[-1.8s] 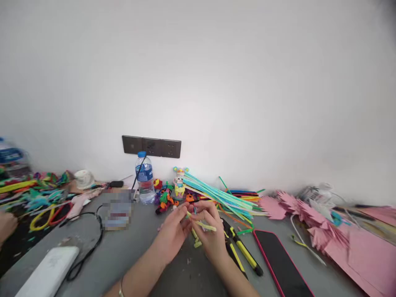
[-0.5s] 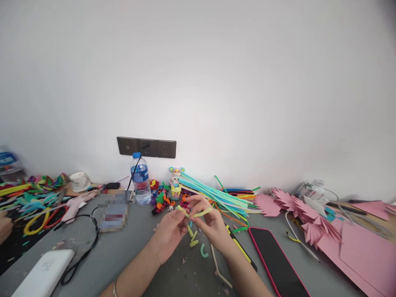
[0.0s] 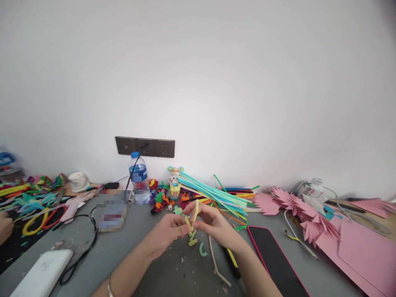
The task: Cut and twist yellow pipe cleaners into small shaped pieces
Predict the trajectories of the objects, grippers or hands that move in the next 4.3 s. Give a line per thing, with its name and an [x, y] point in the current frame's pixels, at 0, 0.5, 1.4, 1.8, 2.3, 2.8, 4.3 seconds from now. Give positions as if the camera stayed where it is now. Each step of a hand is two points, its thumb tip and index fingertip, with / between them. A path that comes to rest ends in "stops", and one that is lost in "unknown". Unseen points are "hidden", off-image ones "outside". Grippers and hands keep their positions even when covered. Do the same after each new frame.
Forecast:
short yellow pipe cleaner: [193, 219] [192, 218] [189, 212] [188, 212] [191, 211] [192, 213] [182, 212]
left hand: [194, 226]/[193, 233] [194, 225]/[192, 229] [190, 217]/[185, 225] [190, 217]/[181, 227] [185, 209]/[189, 221] [190, 219]/[188, 228] [180, 207]/[181, 210]
right hand: [193, 223]/[191, 223] [192, 222]/[191, 225] [191, 209]/[188, 214] [186, 213]/[188, 217] [190, 210]/[192, 212] [189, 216]/[193, 217] [187, 216]/[186, 220]

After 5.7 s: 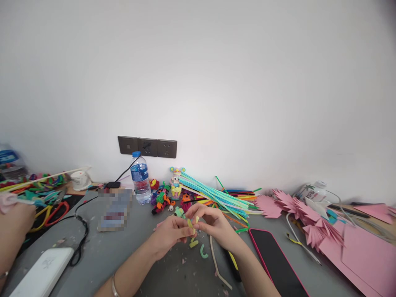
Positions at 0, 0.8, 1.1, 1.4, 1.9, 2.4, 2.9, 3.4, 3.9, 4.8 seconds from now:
short yellow pipe cleaner: [192, 224] [191, 228] [191, 225] [190, 219] [190, 218] [190, 220] [191, 218] [189, 215] [189, 215] [186, 211]
left hand: [197, 229]/[196, 236] [197, 243]/[197, 247] [196, 236]/[194, 238] [194, 226]/[191, 232] [191, 224]/[191, 233] [192, 225]/[191, 236] [191, 224]/[190, 234] [188, 219]/[191, 224] [185, 218]/[190, 225] [186, 214]/[190, 221]
right hand: [194, 225]/[195, 226] [191, 236]/[189, 229] [189, 228]/[191, 228] [189, 220]/[191, 223] [188, 220]/[190, 219] [189, 222]/[190, 223] [189, 219]/[189, 224] [192, 211]/[192, 217] [190, 210]/[191, 218] [189, 212]/[185, 204]

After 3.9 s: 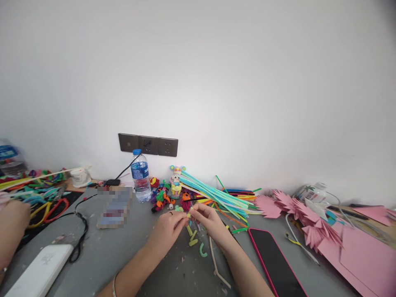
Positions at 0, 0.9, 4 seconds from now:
short yellow pipe cleaner: [189, 214] [187, 210] [196, 206]
left hand: [185, 217]/[189, 224] [186, 213]/[190, 220] [144, 230]/[145, 232]
right hand: [190, 209]/[191, 217] [189, 211]/[185, 203] [198, 203]/[195, 204]

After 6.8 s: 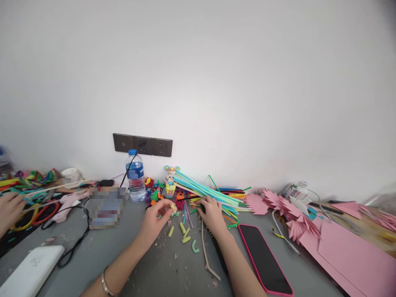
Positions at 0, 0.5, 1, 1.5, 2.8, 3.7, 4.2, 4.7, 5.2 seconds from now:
long yellow pipe cleaner: hidden hidden [209, 202] [228, 199] [179, 218] [186, 221] [186, 223] [178, 242] [170, 242]
left hand: [174, 208]/[173, 210] [177, 214]/[179, 207] [180, 221]/[186, 222] [181, 230]/[180, 233] [182, 212]/[181, 231] [184, 214]/[182, 238] [185, 218]/[181, 235] [189, 223]/[188, 230] [186, 218]/[181, 234]
right hand: [199, 207]/[196, 205] [198, 205]/[196, 208] [217, 191]/[216, 193] [250, 191]/[251, 193] [189, 203]/[186, 216] [195, 202]/[190, 201] [195, 199]/[194, 204] [180, 212]/[178, 219] [178, 213]/[176, 218]

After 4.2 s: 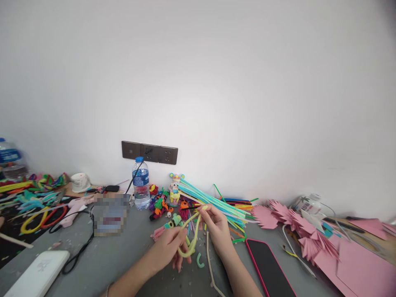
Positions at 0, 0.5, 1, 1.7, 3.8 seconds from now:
long yellow pipe cleaner: [191, 233] [183, 254] [174, 254] [188, 227] [179, 208]
yellow and black cutters: [225, 249] [225, 249] [225, 249] hidden [242, 252]
left hand: [190, 228]/[185, 247] [194, 234]/[193, 242] [191, 228]/[185, 245] [188, 225]/[183, 244] [181, 219]/[173, 233]
right hand: [201, 209]/[199, 214] [185, 221]/[183, 229] [183, 223]/[181, 228] [195, 211]/[195, 220] [240, 256]/[237, 249]

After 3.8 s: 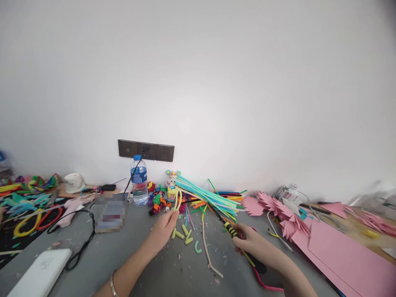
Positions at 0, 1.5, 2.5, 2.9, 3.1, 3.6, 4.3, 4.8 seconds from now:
long yellow pipe cleaner: [178, 202] [193, 222] [189, 223] [183, 217] [187, 220] [184, 208] [191, 216] [192, 219]
yellow and black cutters: [235, 234] [208, 231] [203, 224] [206, 224] [211, 229] [214, 254] stops
left hand: [181, 211]/[173, 225] [199, 235]/[196, 246] [193, 233]/[193, 232] [189, 227]/[184, 231] [194, 234]/[195, 232] [184, 218]/[180, 231] [184, 225]/[185, 231] [183, 225]/[185, 228]
right hand: [233, 240]/[230, 234] [208, 235]/[200, 249] [214, 212]/[211, 244] [213, 221]/[202, 239] [208, 234]/[200, 224] [214, 262]/[204, 257] [209, 248]/[200, 255] [209, 243]/[203, 254]

